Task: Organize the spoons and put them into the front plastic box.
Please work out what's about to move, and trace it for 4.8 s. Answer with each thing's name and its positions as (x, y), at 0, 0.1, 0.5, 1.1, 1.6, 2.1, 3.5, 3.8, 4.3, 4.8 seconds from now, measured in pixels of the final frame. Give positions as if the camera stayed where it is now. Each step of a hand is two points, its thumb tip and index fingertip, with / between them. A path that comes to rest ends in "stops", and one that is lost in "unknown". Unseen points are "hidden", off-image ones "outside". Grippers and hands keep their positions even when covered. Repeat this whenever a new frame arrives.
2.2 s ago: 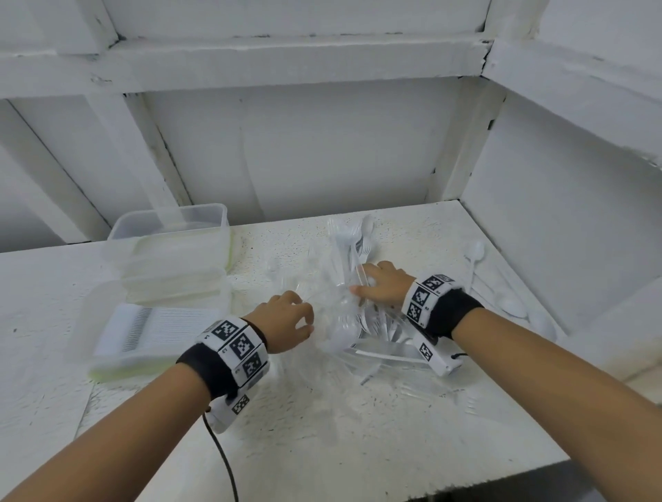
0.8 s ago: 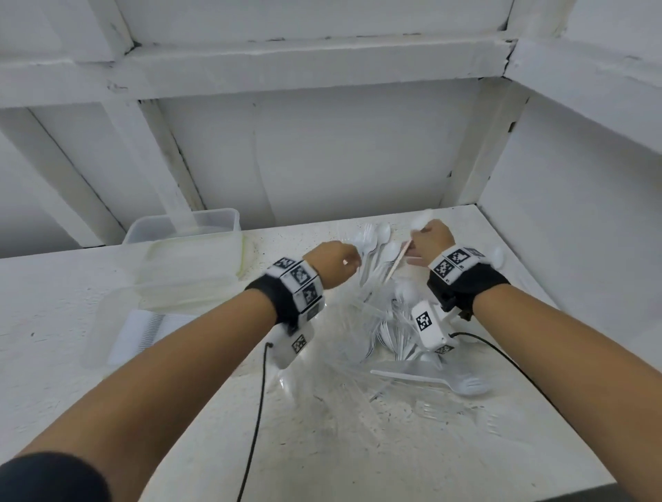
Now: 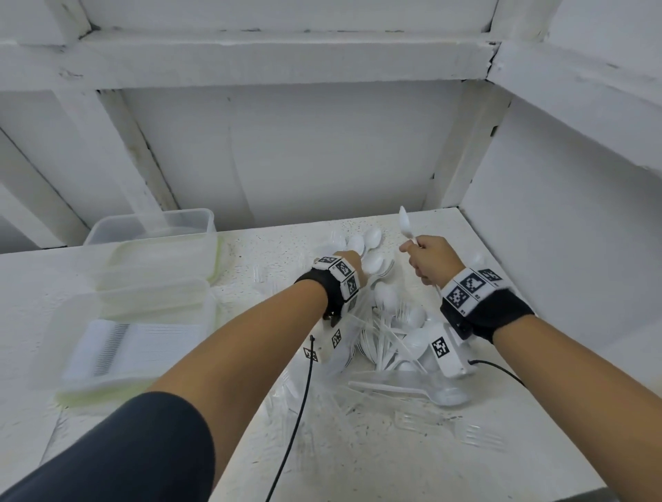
bunch of white plastic spoons: (411, 236) (403, 238) (410, 239) (420, 241) (438, 195) (390, 232) (474, 223) (459, 210) (353, 235) (304, 270)
stack of white plastic spoons: hidden hidden (334, 222) (376, 255) (376, 270) (327, 222) (367, 253) (344, 221) (285, 279) (236, 314)
left hand: (361, 276)/(352, 275) (364, 268)/(350, 269) (327, 233)/(326, 233) (360, 261)/(353, 267) (360, 283)/(351, 283) (324, 240)/(330, 243) (358, 276)/(347, 275) (347, 238)/(347, 241) (282, 286)/(282, 304) (238, 329)/(249, 316)
right hand: (408, 246)/(400, 251) (402, 251)/(399, 259) (384, 265)/(395, 267) (446, 228)/(438, 224) (432, 190)/(425, 210) (388, 253)/(394, 253) (453, 227)/(455, 223) (426, 211)/(429, 217) (318, 255)/(310, 242) (267, 290)/(261, 285)

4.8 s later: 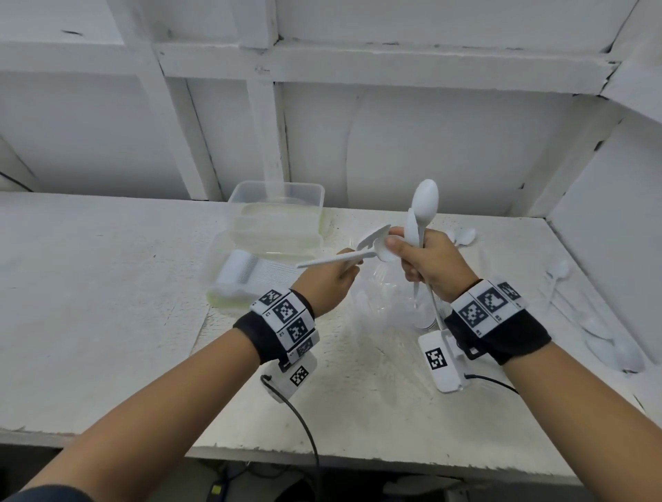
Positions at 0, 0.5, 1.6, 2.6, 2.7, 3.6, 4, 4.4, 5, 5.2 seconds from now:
bunch of white plastic spoons: (420, 226) (414, 235) (424, 235) (397, 239) (395, 239) (392, 233) (394, 231) (367, 242) (338, 245) (339, 245)
stack of white plastic spoons: (357, 254) (354, 262) (364, 287) (351, 304) (345, 304) (347, 303) (333, 286) (332, 284) (326, 287) (323, 286)
left hand: (357, 265)/(362, 261) (353, 259)/(353, 267) (364, 291)/(371, 298) (360, 299)/(382, 312) (354, 295)/(379, 309) (356, 279)/(369, 302) (340, 272)/(348, 281) (336, 271)/(346, 276) (328, 272)/(344, 272) (328, 266)/(342, 275)
right hand: (388, 237)/(382, 233) (383, 249)/(382, 255) (397, 253)/(395, 248) (374, 258)/(368, 255) (373, 260)/(369, 259) (367, 252)/(362, 254) (364, 244)/(387, 222) (353, 247)/(354, 246) (338, 244)/(325, 252) (338, 248)/(326, 251)

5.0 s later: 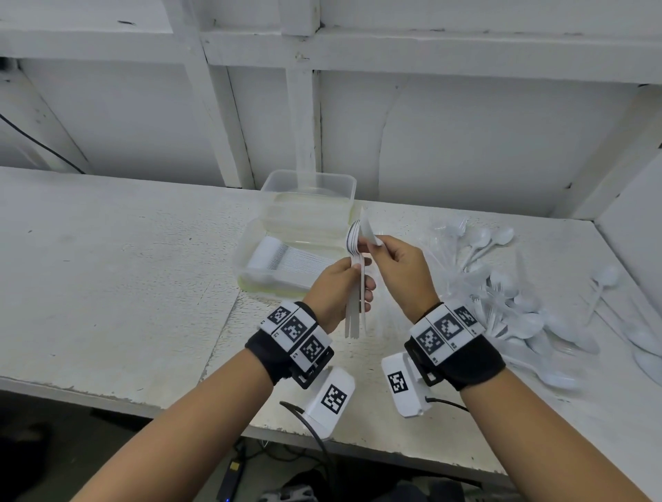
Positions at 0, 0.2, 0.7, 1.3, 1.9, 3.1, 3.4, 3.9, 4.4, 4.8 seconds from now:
stack of white plastic spoons: (356, 277) (352, 277) (353, 268) (352, 268) (349, 272) (314, 213) (298, 225) (292, 244) stops
left hand: (358, 263)/(375, 264) (359, 257)/(372, 267) (359, 257)/(365, 260) (356, 260)/(362, 262) (352, 261)/(365, 267) (256, 190)/(259, 203) (248, 226)/(243, 226) (246, 237)/(251, 232) (242, 224)/(242, 219) (363, 195)/(367, 193)
right hand: (371, 235)/(357, 243) (371, 239)/(358, 241) (383, 246)/(374, 236) (365, 261)/(355, 251) (355, 271)/(345, 250) (333, 219)/(320, 207) (313, 225)/(303, 218) (309, 244)/(297, 240) (309, 236)/(303, 230) (396, 231)/(388, 227)

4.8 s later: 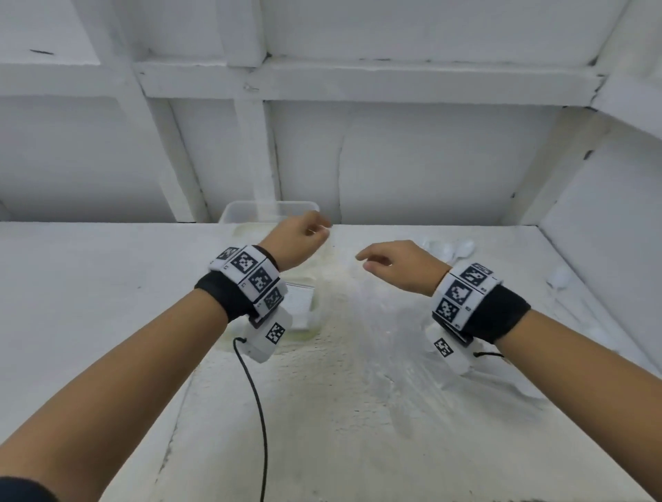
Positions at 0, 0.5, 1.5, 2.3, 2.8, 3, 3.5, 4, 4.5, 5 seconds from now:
stack of white plastic spoons: hidden hidden hidden (422, 245) (457, 321) (458, 289) (388, 250) (401, 251) (431, 284) (468, 308)
bunch of white plastic spoons: hidden hidden hidden (480, 282) (510, 279) (517, 278) (443, 331) (514, 270) (523, 266) (519, 278)
left hand: (329, 229)/(333, 225) (469, 291)/(469, 289) (441, 339)/(441, 321) (437, 238)/(428, 238) (459, 330)/(444, 321) (474, 296)/(461, 287) (400, 231)/(401, 234) (408, 230)/(410, 241) (421, 242)/(441, 279) (463, 327)/(449, 324)
right hand: (367, 262)/(357, 257) (513, 302)/(502, 298) (504, 299)/(509, 289) (496, 275)/(488, 277) (510, 286)/(502, 277) (510, 286)/(502, 276) (449, 329)/(450, 326) (490, 271)/(508, 287) (504, 264)/(511, 266) (504, 282)/(508, 279)

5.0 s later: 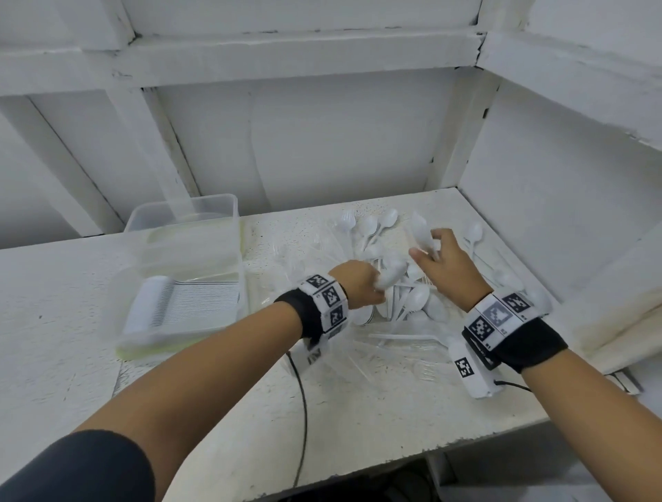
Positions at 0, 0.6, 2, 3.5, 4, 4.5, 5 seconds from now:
stack of white plastic spoons: (387, 276) (380, 267) (243, 279) (247, 290) (236, 279) (241, 306) (238, 326)
bunch of white plastic spoons: (425, 240) (427, 248) (329, 218) (279, 252) (275, 255) (288, 244) (260, 254)
left hand: (384, 296)/(372, 294) (388, 263)/(375, 269) (244, 250)/(256, 254) (235, 278)/(239, 280) (224, 268)/(222, 268) (243, 292)/(244, 285) (225, 266)/(253, 282)
right hand: (412, 246)/(417, 242) (423, 261)/(415, 272) (306, 215)/(300, 222) (253, 262)/(252, 276) (245, 266)/(259, 277) (260, 250)/(263, 266) (236, 268)/(246, 290)

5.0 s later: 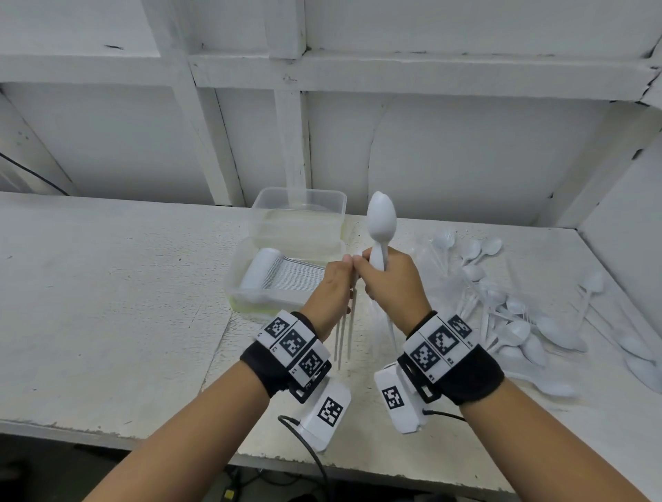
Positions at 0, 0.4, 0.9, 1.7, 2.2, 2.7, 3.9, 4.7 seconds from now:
stack of white plastic spoons: (345, 305) (334, 300) (351, 302) (338, 301) (345, 286) (337, 270) (329, 276) (329, 276)
bunch of white plastic spoons: (381, 246) (380, 251) (363, 255) (366, 254) hidden hidden hidden hidden
left hand: (347, 250)/(367, 271) (347, 255)/(351, 269) (353, 256)/(360, 263) (352, 255)/(364, 272) (343, 245)/(351, 257) (319, 232)/(344, 246) (344, 266)/(349, 277) (316, 281)/(310, 296)
right hand: (355, 254)/(361, 275) (372, 240)/(367, 252) (358, 252)/(343, 263) (356, 254)/(344, 262) (353, 273)/(341, 267) (337, 280)/(326, 279) (358, 243)/(342, 222) (361, 263)/(351, 255)

